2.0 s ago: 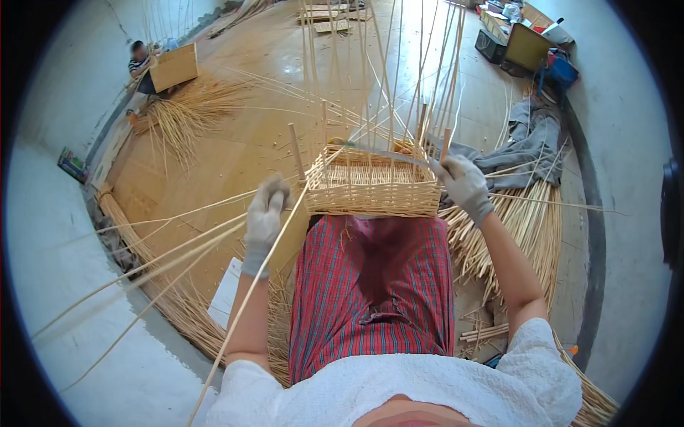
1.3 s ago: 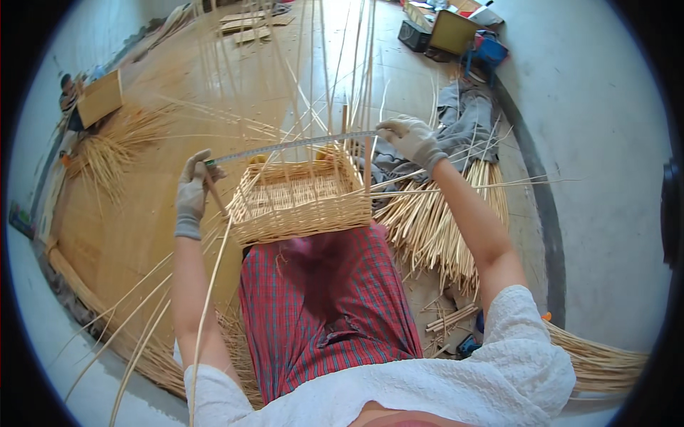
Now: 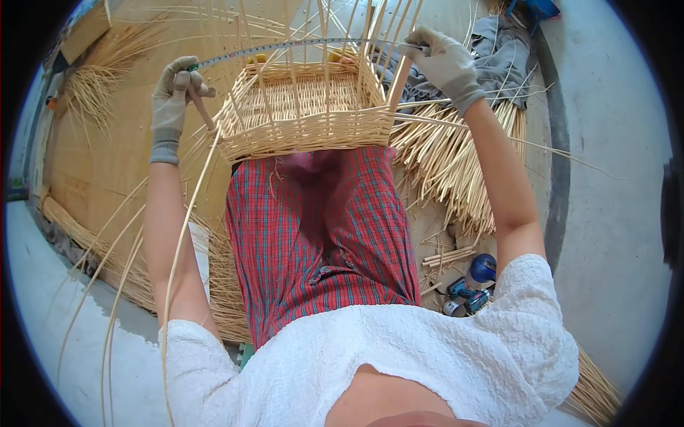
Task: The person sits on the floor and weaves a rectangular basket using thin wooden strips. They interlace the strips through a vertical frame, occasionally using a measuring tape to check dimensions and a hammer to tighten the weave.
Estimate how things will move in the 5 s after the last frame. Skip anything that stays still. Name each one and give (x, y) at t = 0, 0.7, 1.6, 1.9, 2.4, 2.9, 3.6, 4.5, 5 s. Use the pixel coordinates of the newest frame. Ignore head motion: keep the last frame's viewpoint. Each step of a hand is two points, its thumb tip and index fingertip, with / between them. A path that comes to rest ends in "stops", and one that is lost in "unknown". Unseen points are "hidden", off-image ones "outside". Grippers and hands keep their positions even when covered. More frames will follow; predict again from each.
rectangular wicker basket: (303, 111) (303, 108) (305, 110) (302, 109) (294, 107) (286, 110) (293, 111) (306, 108) (306, 108)
small tape measure: (421, 48) (423, 43) (389, 162) (395, 254) stops
long thin wicker strip: hidden hidden hidden hidden hidden hidden hidden (234, 211) (324, 110)
left hand: (185, 73)/(195, 61) (179, 68)/(190, 57) (165, 138)/(164, 123) (346, 147)/(346, 119) (379, 123)/(379, 80) (361, 96)/(357, 87) (484, 51)/(482, 16) (226, 162)/(208, 126) (204, 163)/(202, 149)
right hand: (405, 49)/(414, 41) (404, 49)/(406, 41) (389, 179)/(382, 168) (410, 166)/(407, 150) (442, 109)/(445, 107) (352, 117)/(345, 96) (377, 93)/(389, 86) (244, 283)/(242, 262) (327, 102)/(325, 92)

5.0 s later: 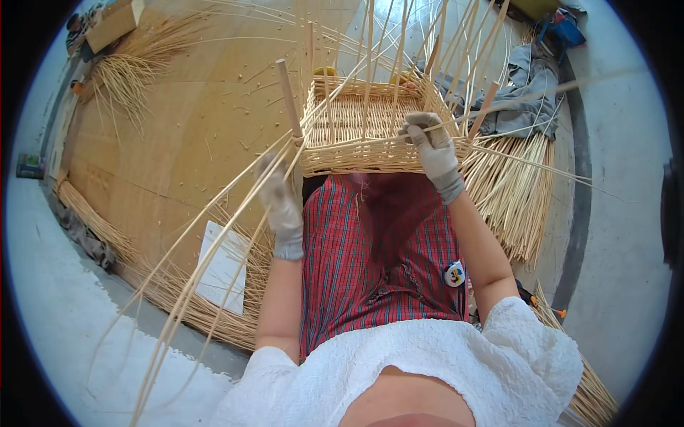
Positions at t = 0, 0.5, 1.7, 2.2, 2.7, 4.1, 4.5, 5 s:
long thin wicker strip: (406, 136) (355, 98) (381, 137) (414, 139) (455, 141) hidden hidden hidden
left hand: (278, 173)/(273, 157) (329, 143)/(305, 132) (356, 131)/(353, 133) (371, 117)/(369, 117) (389, 129)/(391, 113) (312, 170)/(295, 141) stops
right hand: (409, 128)/(409, 118) (367, 111)/(362, 103) (409, 94)/(425, 60) (451, 139)/(435, 137) (470, 141)/(473, 139) (309, 77)/(358, 71) (294, 61)/(298, 61) (306, 64)/(300, 30)

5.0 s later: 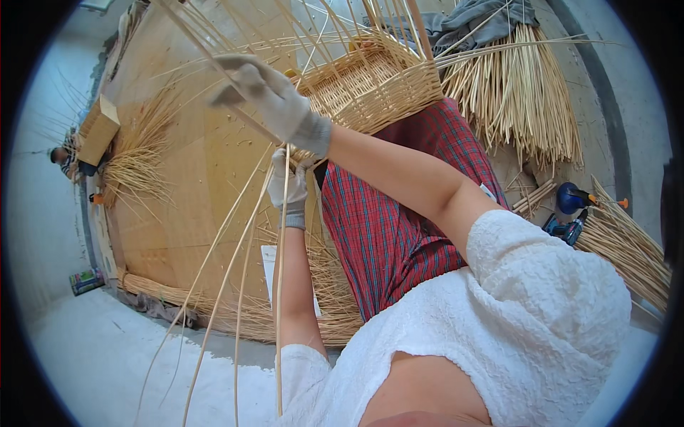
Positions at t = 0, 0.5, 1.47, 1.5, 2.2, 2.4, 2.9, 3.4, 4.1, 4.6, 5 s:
rectangular wicker basket: (361, 94) (346, 103) (346, 101) (349, 99) (355, 96) (337, 109) (349, 103) (348, 99) (345, 96) (351, 96) (326, 106)
long thin wicker strip: hidden hidden hidden hidden hidden hidden hidden hidden (257, 253) (306, 241) (295, 264)
left hand: (311, 162)/(286, 150) (310, 156)/(291, 149) (320, 109)/(305, 124) (318, 110)/(303, 125) (365, 84)/(362, 90) (352, 84)/(340, 101) (397, 75)/(388, 74) (325, 150)/(316, 147) (305, 168)/(297, 160) (308, 156)/(299, 145) (298, 173)/(286, 151)
right hand: (231, 96)/(217, 73) (390, 80)/(391, 78) (389, 84)/(391, 81) (392, 82)/(394, 78) (430, 55)/(427, 47) (406, 81)/(396, 81) (406, 9)/outside (429, 68)/(426, 47) (268, 247)/(255, 238) (289, 250)/(306, 235) (300, 287)/(290, 265)

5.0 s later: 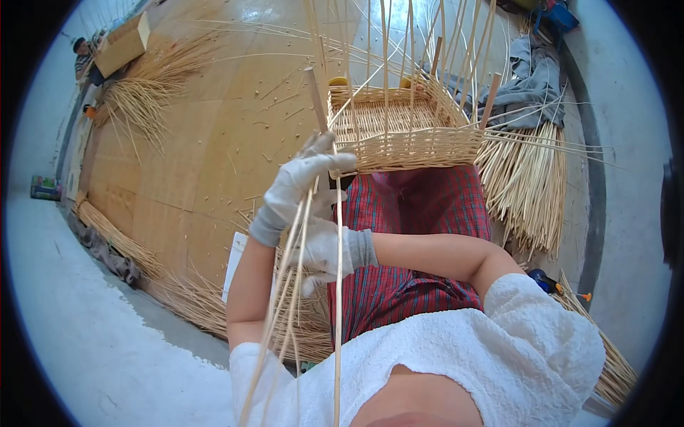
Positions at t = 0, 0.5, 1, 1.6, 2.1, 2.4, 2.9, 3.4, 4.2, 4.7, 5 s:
rectangular wicker basket: (401, 130) (401, 130) (390, 122) (395, 126) (402, 128) (406, 128) (407, 132) (399, 135) (400, 130) (398, 130) (405, 131)
long thin wicker strip: (299, 267) (402, 136) (446, 122) (346, 72) (430, 135) (406, 132) (459, 138) (473, 141) hidden hidden hidden
long thin wicker strip: hidden hidden hidden hidden hidden hidden hidden (260, 270) (402, 114) (410, 127) (406, 128)
left hand: (338, 179)/(338, 154) (262, 169)/(276, 158) (351, 147)/(322, 127) (335, 142)/(320, 136) (338, 164)/(320, 162) (383, 124)/(381, 133) (398, 126)/(392, 115) (420, 121)/(407, 114) (362, 131)/(364, 124) (357, 123)/(355, 123) (359, 120)/(358, 131)
right hand: (298, 292)/(292, 267) (424, 107)/(413, 114) (411, 125)/(408, 119) (335, 67)/(335, 51) (443, 133)/(443, 127) (415, 99)/(422, 80) (482, 143)/(477, 139) (481, 144)/(476, 139) (422, 110)/(428, 93) (438, 121)/(433, 116) (439, 120)/(437, 118)

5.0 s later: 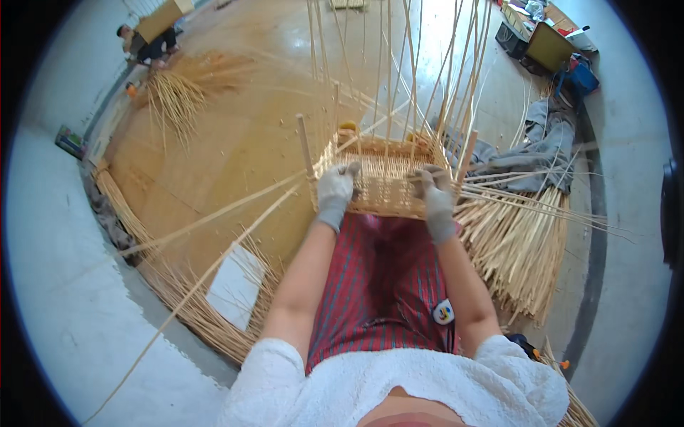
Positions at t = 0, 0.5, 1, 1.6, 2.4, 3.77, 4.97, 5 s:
rectangular wicker basket: (385, 176) (380, 179) (389, 175) (383, 179) (390, 181) (380, 179) (367, 175) (371, 173)
long thin wicker strip: (401, 177) (410, 178) (460, 183) (472, 188) hidden hidden hidden hidden
left hand: (355, 162)/(353, 172) (393, 170)/(388, 181) (391, 144)/(378, 139) (435, 181)/(430, 178) (285, 111)/(280, 128) (442, 195)/(449, 163) (489, 127)/(474, 111) (487, 126)/(472, 105)
right hand: (428, 173)/(427, 170) (424, 131)/(421, 123) (475, 181)/(472, 175) (483, 183)/(484, 180) (451, 122)/(457, 135) (470, 215)/(471, 206) (446, 169)/(451, 163) (446, 169)/(451, 160)

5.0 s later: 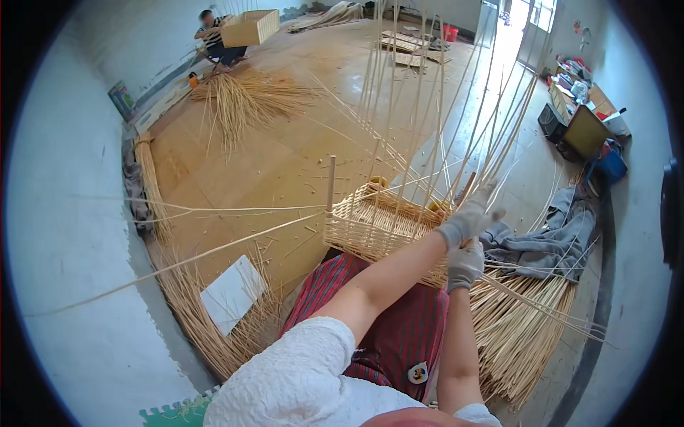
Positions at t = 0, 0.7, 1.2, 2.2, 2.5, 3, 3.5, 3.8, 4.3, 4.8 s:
rectangular wicker basket: (389, 228) (398, 235) (397, 230) (393, 230) (395, 228) (390, 222) (401, 233) (398, 231) (411, 237) (408, 240)
long thin wicker strip: (192, 259) (292, 262) (332, 247) (368, 214) (364, 156) (373, 153) (392, 205) (422, 219) (476, 254) (464, 249)
left hand: (503, 207)/(495, 185) (323, 235)/(324, 231) (315, 186)/(347, 203) (367, 232)/(349, 219) (362, 222)/(350, 219) (339, 240)/(336, 235) (403, 237)/(399, 238) (399, 227)/(392, 226) (395, 207)/(385, 210) (437, 236)/(431, 242)
right hand: (459, 241)/(466, 234) (337, 265)/(330, 248) (307, 273)/(311, 271) (395, 235)/(396, 224) (383, 160)/(393, 142) (421, 193)/(424, 177) (427, 179)/(429, 148) (470, 234)/(481, 222) (487, 264)/(484, 261) (474, 202)/(486, 181)

